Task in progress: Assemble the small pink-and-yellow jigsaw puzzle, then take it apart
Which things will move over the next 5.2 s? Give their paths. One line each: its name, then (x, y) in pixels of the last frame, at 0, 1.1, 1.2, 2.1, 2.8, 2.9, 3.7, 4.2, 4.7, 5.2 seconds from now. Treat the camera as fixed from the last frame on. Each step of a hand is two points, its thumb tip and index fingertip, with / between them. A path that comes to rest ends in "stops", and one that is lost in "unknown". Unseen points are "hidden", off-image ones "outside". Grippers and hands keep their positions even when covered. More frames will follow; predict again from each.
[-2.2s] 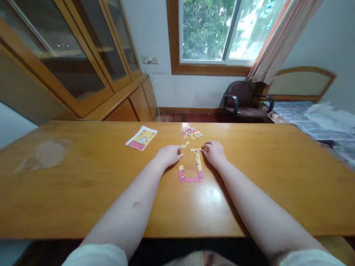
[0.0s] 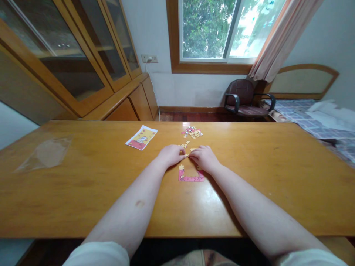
yellow jigsaw piece: (187, 142) (187, 142) (187, 142) (187, 142) (187, 142) (187, 142) (189, 144) (189, 145) (190, 148) (190, 149)
left hand: (186, 156)/(184, 156) (183, 151)/(181, 149) (183, 151)/(181, 149) (184, 150)/(185, 145) (175, 147)/(179, 146) (174, 147)/(178, 147) (189, 151)/(189, 145) (187, 151)/(188, 144) (188, 150)/(190, 147) (189, 149)/(189, 147)
right hand: (190, 157)/(189, 158) (199, 147)/(198, 148) (196, 150)/(195, 149) (203, 143)/(202, 142) (213, 139)/(207, 142) (213, 139)/(207, 142) (203, 142)/(201, 146) (195, 150)/(193, 150) stops

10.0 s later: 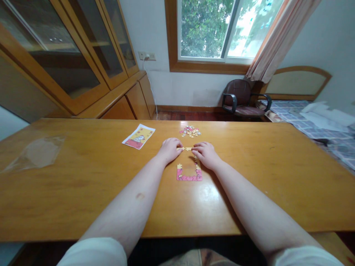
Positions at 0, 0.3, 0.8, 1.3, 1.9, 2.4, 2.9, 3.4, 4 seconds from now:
left hand: (183, 149)/(182, 148) (184, 149)/(184, 149) (183, 149)/(184, 148) (176, 146)/(181, 147) (173, 142)/(179, 140) (157, 138)/(161, 138) (162, 147)/(164, 145) (160, 146)/(163, 144) (161, 148)/(163, 148)
right hand: (192, 151)/(191, 151) (192, 151)/(191, 151) (192, 151)/(191, 151) (197, 147)/(195, 148) (196, 150)/(193, 150) (191, 154)/(189, 149) (191, 154)/(190, 150) (196, 147)/(195, 145) (204, 141)/(202, 144)

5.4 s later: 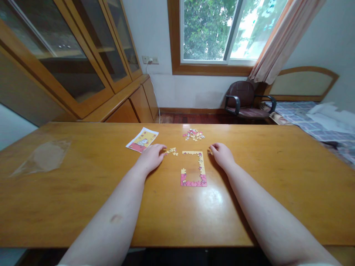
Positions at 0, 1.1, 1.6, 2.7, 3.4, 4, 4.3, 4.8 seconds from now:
yellow patterned jigsaw piece: (167, 152) (167, 157) (174, 156) (183, 158) stops
left hand: (163, 154)/(166, 150) (167, 157)/(168, 157) (173, 158)/(174, 159) (182, 159)/(181, 161) (183, 159)/(181, 159) (182, 157)/(181, 157) (181, 156)/(182, 156) (182, 156)/(182, 153)
right hand: (211, 146)/(210, 149) (209, 146)/(209, 150) (209, 146)/(208, 150) (206, 147)/(205, 149) (198, 152)/(198, 155) stops

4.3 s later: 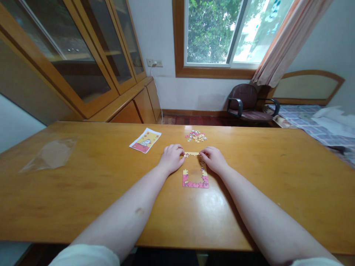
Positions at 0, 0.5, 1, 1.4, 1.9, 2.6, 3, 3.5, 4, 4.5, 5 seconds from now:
left hand: (184, 157)/(184, 156) (184, 156)/(185, 153) (184, 156)/(184, 156) (184, 156)/(185, 156) (174, 151)/(178, 151) (170, 152)/(173, 147) (174, 152)/(174, 148) stops
right hand: (201, 153)/(200, 156) (200, 153)/(200, 156) (191, 168)/(189, 157) (192, 167)/(189, 156) (193, 166)/(191, 155) (215, 149)/(211, 147) (221, 148)/(216, 147) (213, 154)/(214, 156) (214, 155)/(212, 155) (212, 155)/(212, 154) (211, 156)/(210, 154)

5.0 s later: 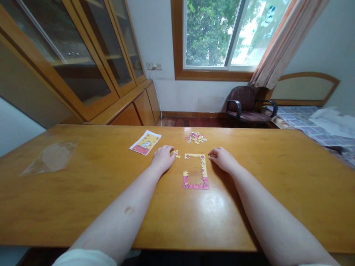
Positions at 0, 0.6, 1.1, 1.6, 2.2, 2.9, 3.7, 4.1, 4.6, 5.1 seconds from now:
yellow jigsaw edge piece: (209, 156) (201, 157) (193, 162) (186, 160) stops
left hand: (174, 152)/(174, 149) (185, 158)/(188, 154) (193, 165)/(194, 163) (185, 161)/(185, 159) (186, 161)/(186, 159) (185, 161)/(184, 159) (176, 152)/(177, 149) (176, 153)/(178, 152) (177, 155)/(177, 154) (181, 155)/(180, 155)
right hand: (210, 157)/(209, 156) (201, 157)/(201, 155) (194, 162)/(194, 156) (201, 154)/(200, 152) (201, 155)/(199, 152) (190, 172)/(188, 160) (193, 165)/(193, 155) stops

